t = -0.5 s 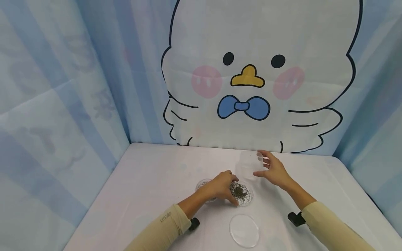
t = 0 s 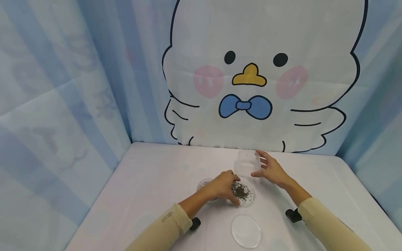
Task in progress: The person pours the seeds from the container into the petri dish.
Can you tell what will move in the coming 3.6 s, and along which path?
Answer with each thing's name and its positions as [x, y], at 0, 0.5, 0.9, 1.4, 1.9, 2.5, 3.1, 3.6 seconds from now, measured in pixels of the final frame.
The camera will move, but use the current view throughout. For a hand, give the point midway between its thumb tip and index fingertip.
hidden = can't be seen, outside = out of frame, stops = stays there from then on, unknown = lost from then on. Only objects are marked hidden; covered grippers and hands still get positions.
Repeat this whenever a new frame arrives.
clear round petri dish lid: [246, 231] [246, 231] [247, 230] [248, 227] [275, 212] [277, 183] [246, 187] [241, 190]
left hand: [241, 192] [241, 191] [240, 191] [241, 191] [241, 192] [241, 191] [240, 187] [218, 168]
right hand: [255, 161] [259, 208] [250, 228] [252, 226] [276, 202] [275, 175] [254, 182] [238, 190]

